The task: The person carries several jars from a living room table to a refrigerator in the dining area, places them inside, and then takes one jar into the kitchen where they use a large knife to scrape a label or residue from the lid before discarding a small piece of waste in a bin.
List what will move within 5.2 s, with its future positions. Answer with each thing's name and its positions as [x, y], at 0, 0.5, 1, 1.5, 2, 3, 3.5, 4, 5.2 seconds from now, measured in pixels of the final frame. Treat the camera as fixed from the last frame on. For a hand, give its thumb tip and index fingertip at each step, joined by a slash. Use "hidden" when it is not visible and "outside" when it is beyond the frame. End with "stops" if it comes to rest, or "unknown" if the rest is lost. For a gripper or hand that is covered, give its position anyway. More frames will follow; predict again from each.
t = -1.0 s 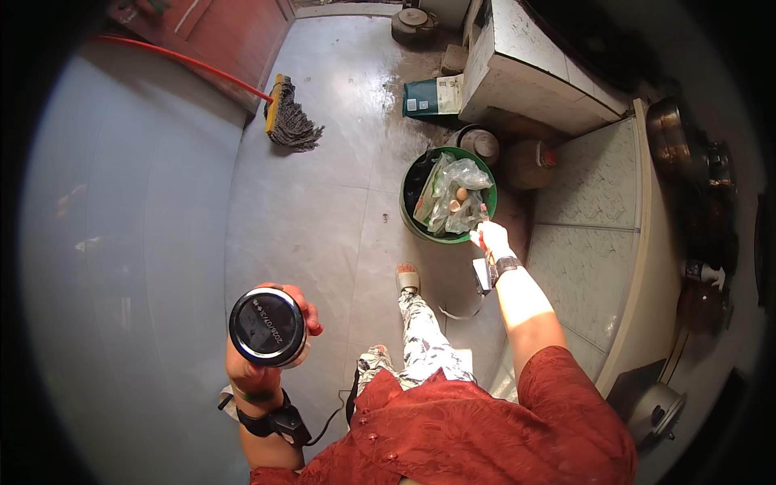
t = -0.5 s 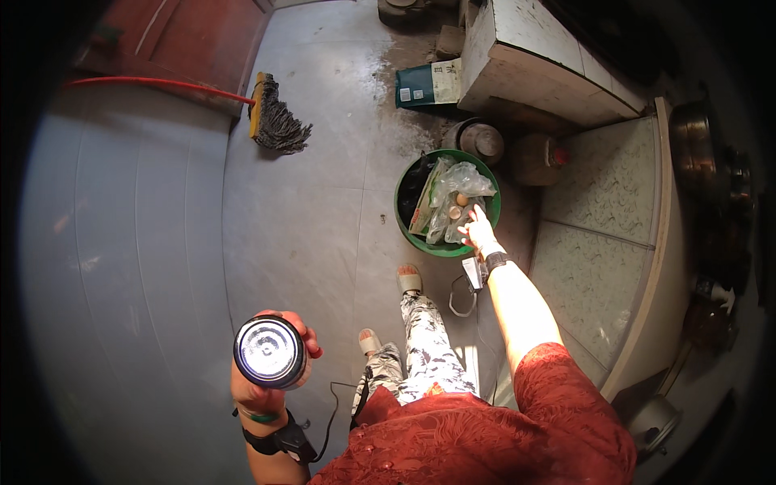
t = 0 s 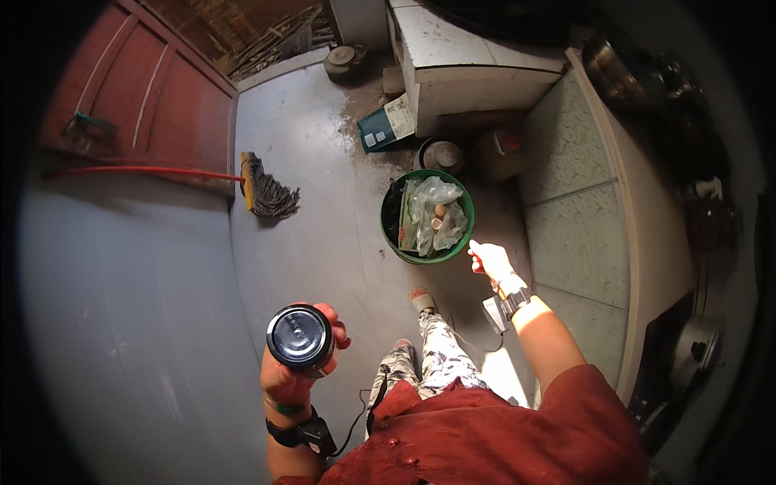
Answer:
small glass jar with black lid: [303, 341] [424, 446] outside outside outside outside outside stops
left hand: [287, 366]/[317, 300] [388, 469]/[447, 423] outside outside outside outside outside outside outside
right hand: [474, 247]/[474, 257] [546, 410]/[553, 399] outside outside outside outside outside stops

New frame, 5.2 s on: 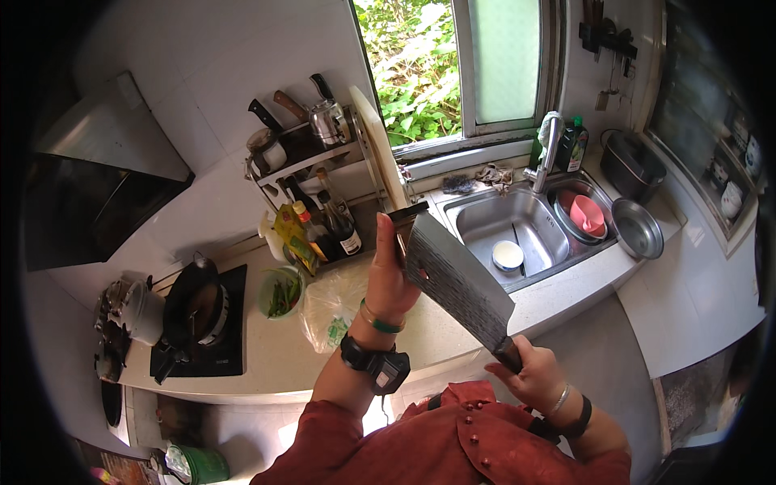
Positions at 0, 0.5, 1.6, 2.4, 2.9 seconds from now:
small glass jar with black lid: [406, 233] [404, 238] [343, 287] [556, 344] [678, 410]
cleaver with dark wooden handle: [462, 290] [456, 293] [443, 304] [504, 318] hidden
left hand: [381, 218]/[426, 222] [375, 226]/[427, 228] [321, 301]/[350, 281] [546, 379]/[558, 339] [668, 437]/[678, 418]
right hand: [486, 369]/[509, 357] [474, 370]/[496, 359] [456, 340]/[467, 334] [547, 349]/[570, 334] [679, 408]/[684, 414]

